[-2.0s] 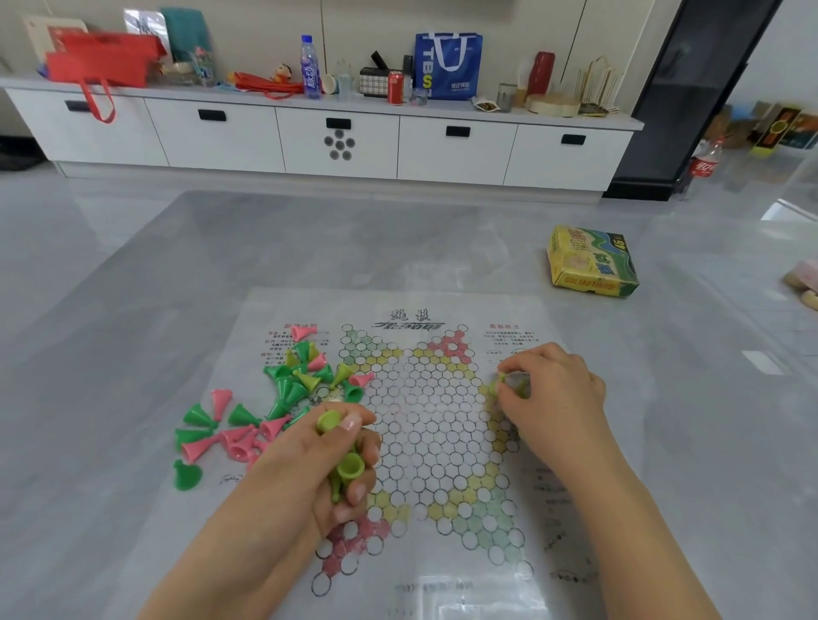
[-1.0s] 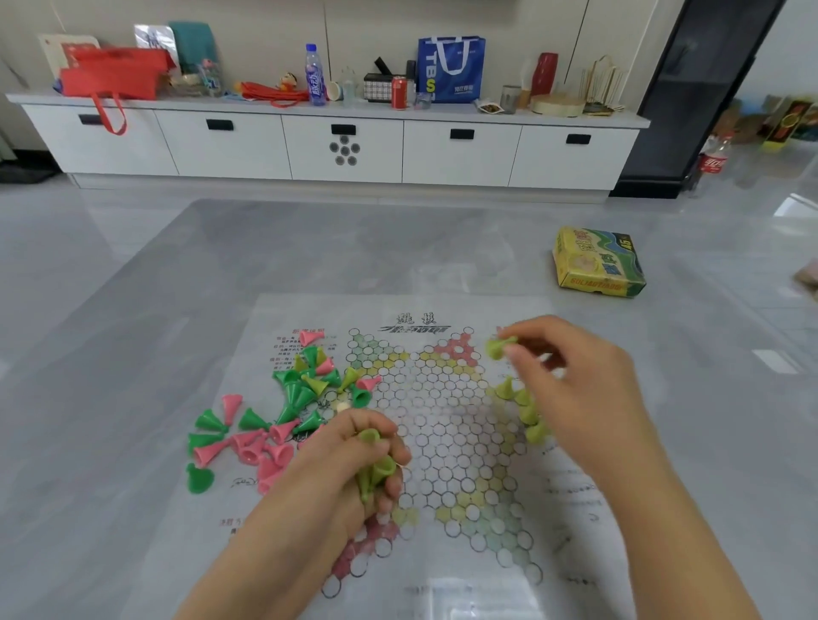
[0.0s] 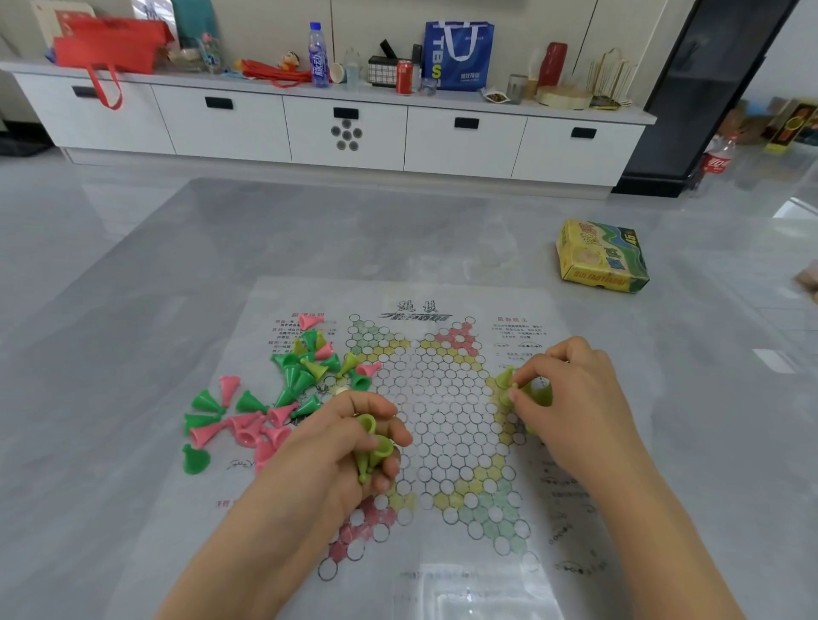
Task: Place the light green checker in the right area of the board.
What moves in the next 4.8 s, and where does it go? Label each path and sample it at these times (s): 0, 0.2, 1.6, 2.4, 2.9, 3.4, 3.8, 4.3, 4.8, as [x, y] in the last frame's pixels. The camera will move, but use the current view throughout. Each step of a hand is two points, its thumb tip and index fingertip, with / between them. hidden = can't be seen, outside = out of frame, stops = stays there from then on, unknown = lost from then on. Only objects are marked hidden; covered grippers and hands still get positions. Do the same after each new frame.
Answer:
handful of light green checkers: [372, 449] [370, 448] [384, 433] [365, 468] [362, 468] [360, 468] [369, 476] [371, 478] hidden
light green cone checker: hidden hidden [406, 432] [515, 406] [510, 416] stops
light green cone checker: hidden hidden hidden hidden hidden [403, 427] [416, 431] [423, 426] [529, 436]
left hand: [368, 452]/[389, 421] [366, 452]/[387, 421] [383, 400]/[409, 402] [405, 419]/[401, 443] [403, 428]/[407, 434] [390, 421]/[407, 440] [406, 418]/[414, 456] [411, 416]/[425, 446] [396, 463]/[416, 443]
right hand: [511, 381]/[510, 377] [511, 381]/[510, 377] [393, 443]/[381, 425] [517, 392]/[516, 393] [508, 397]/[504, 393] [508, 399]/[505, 392] [435, 412]/[429, 409] [426, 417]/[418, 420] [524, 423]/[521, 429]

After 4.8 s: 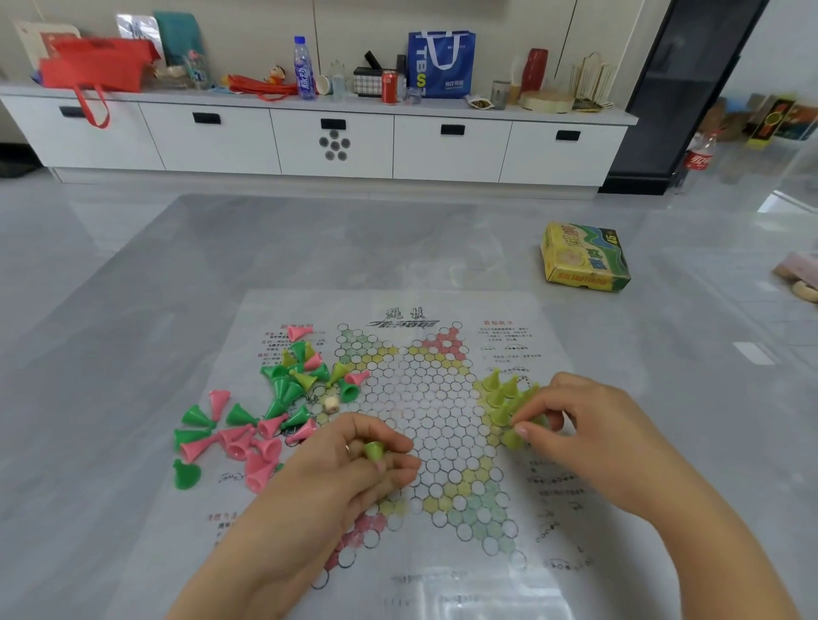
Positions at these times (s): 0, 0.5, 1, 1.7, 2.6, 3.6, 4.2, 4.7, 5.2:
handful of light green checkers: hidden hidden hidden hidden hidden [304, 351] [283, 326] [276, 318] [268, 309]
light green cone checker: [374, 453] [387, 451] [396, 450] [382, 456] [427, 362] [454, 349] stops
left hand: [385, 470]/[403, 449] [401, 449]/[398, 441] [397, 435]/[394, 452] [394, 424]/[391, 463] [316, 357]/[312, 337] [304, 332]/[284, 334] [276, 312]/[282, 319] [320, 330]/[316, 334] [285, 286]/[292, 280]
right hand: [508, 425]/[505, 431] [501, 424]/[496, 429] [515, 409]/[506, 417] [389, 461]/[369, 444] [429, 361]/[425, 356] [457, 348]/[454, 341] [460, 347]/[457, 341] stops

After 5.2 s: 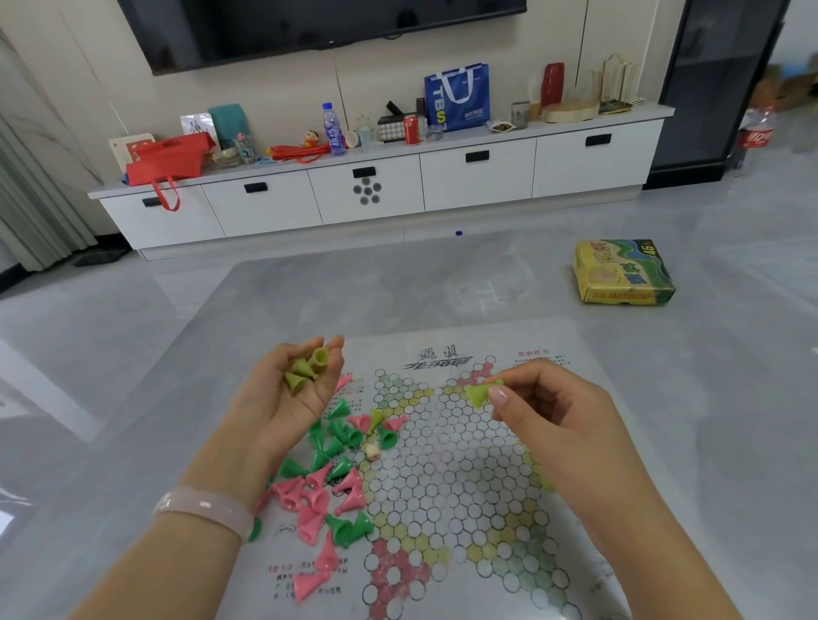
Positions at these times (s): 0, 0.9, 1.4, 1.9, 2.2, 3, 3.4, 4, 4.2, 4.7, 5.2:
handful of light green checkers: [305, 368] [324, 374] [332, 482] [345, 502] [356, 506] [376, 519] [391, 523] [364, 517] [372, 520] [369, 519] [375, 508]
light green cone checker: [478, 394] [569, 354] [571, 373] [508, 408] [506, 411] hidden hidden [504, 411] stops
light green cone checker: hidden hidden hidden hidden hidden [389, 480] [401, 482] [512, 422] [513, 426] [513, 429] hidden
left hand: [318, 346]/[325, 339] [334, 349]/[343, 371] [337, 422]/[367, 434] [341, 471]/[375, 469] [354, 466]/[382, 484] [363, 452]/[415, 509] [384, 459]/[439, 479] [377, 555]/[392, 502] [389, 548]/[397, 492] [394, 505]/[396, 490] [396, 498]/[417, 473]
right hand: [482, 389]/[478, 392] [578, 349]/[572, 349] [583, 365]/[581, 366] [517, 394]/[512, 388] [514, 396]/[506, 393] [385, 452]/[376, 440] [400, 463]/[389, 460] [509, 397]/[508, 406] [510, 402]/[510, 408] [510, 406]/[508, 410] [423, 423]/[414, 430]

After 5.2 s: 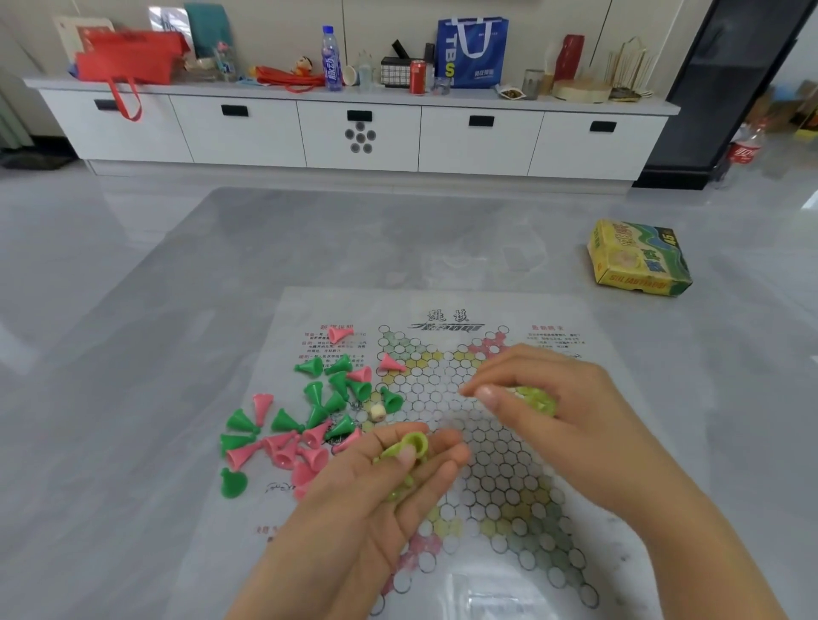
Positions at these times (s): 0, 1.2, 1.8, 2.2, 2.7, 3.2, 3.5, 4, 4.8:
handful of light green checkers: [400, 476] [387, 493] [394, 477] [393, 477] [390, 477] [372, 476] [374, 483] [379, 494] [248, 464]
light green cone checker: [412, 446] [484, 381] [510, 390] [510, 390] [510, 390] [510, 389] [434, 377] [348, 432] [398, 378]
left hand: [428, 467]/[447, 442] [407, 444]/[434, 450] [408, 445]/[441, 429] [410, 450]/[444, 434] [406, 448]/[435, 427] [386, 452]/[419, 431] [393, 442]/[407, 470] [400, 423]/[444, 449] [254, 414]/[284, 407]
right hand: [463, 388]/[450, 395] [496, 378]/[488, 377] [552, 375]/[556, 387] [528, 398]/[531, 407] [532, 393]/[524, 392] [492, 382]/[501, 370] [425, 386]/[424, 374] [398, 424]/[393, 416] [306, 422]/[297, 412]

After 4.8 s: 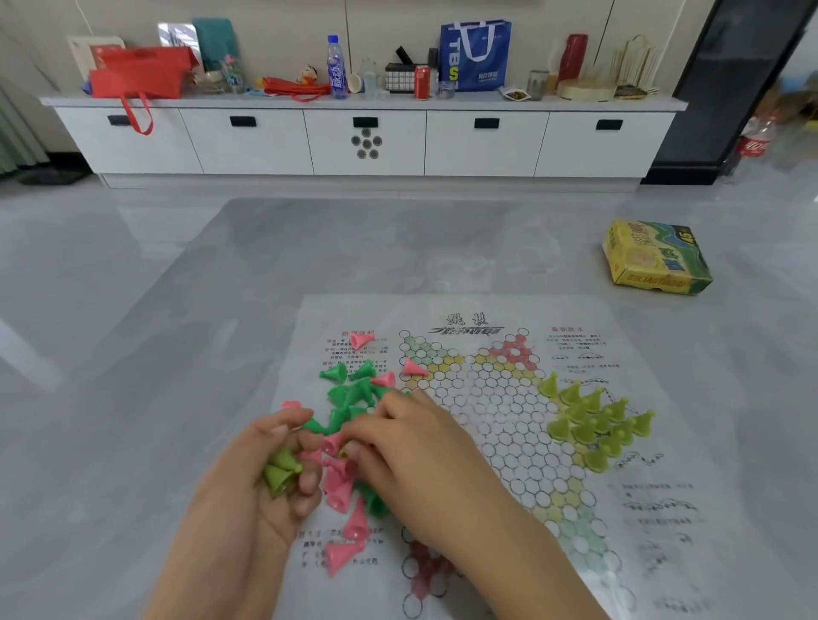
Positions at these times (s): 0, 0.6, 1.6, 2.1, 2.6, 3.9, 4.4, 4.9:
handful of light green checkers: [282, 470] [288, 475] [300, 469] [320, 469] [301, 472] [306, 471] [307, 460] [384, 451]
light green cone checker: [430, 383] [462, 345] [559, 406] stops
left hand: [286, 421]/[316, 414] [294, 424]/[326, 423] [308, 418]/[341, 433] [333, 464]/[350, 427] [308, 412]/[339, 427] [312, 417]/[344, 433] [324, 424]/[340, 415] [456, 461]/[428, 435]
right hand: [338, 428]/[327, 418] [451, 352]/[442, 333] [558, 384]/[545, 387] [556, 382]/[549, 387] [556, 382]/[549, 388] [547, 402]/[557, 411] [551, 402]/[557, 408] [463, 415]/[458, 426]

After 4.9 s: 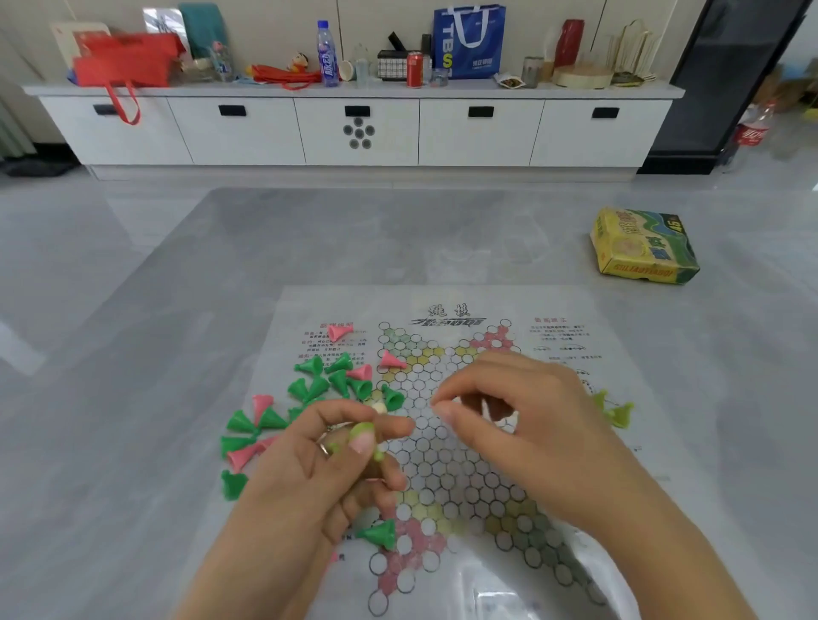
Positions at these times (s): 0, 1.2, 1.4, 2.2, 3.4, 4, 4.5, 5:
light green cone checker: [366, 438] [556, 433] [555, 437] [551, 440] hidden hidden hidden hidden
light green cone checker: hidden [327, 435] [329, 435] [329, 437] [472, 427] [565, 445] [558, 452] [558, 464]
left hand: [415, 456]/[392, 429] [349, 449]/[373, 423] [352, 451]/[374, 424] [354, 459]/[379, 424] [317, 509]/[318, 455] [338, 514]/[353, 454] [334, 501]/[351, 445] [334, 509]/[356, 454]
right hand: [428, 409]/[426, 419] [554, 410]/[567, 431] [546, 416]/[565, 435] [547, 412]/[557, 432] [482, 400]/[468, 423] [576, 419]/[564, 430] [564, 423]/[556, 435] [556, 432]/[551, 440]

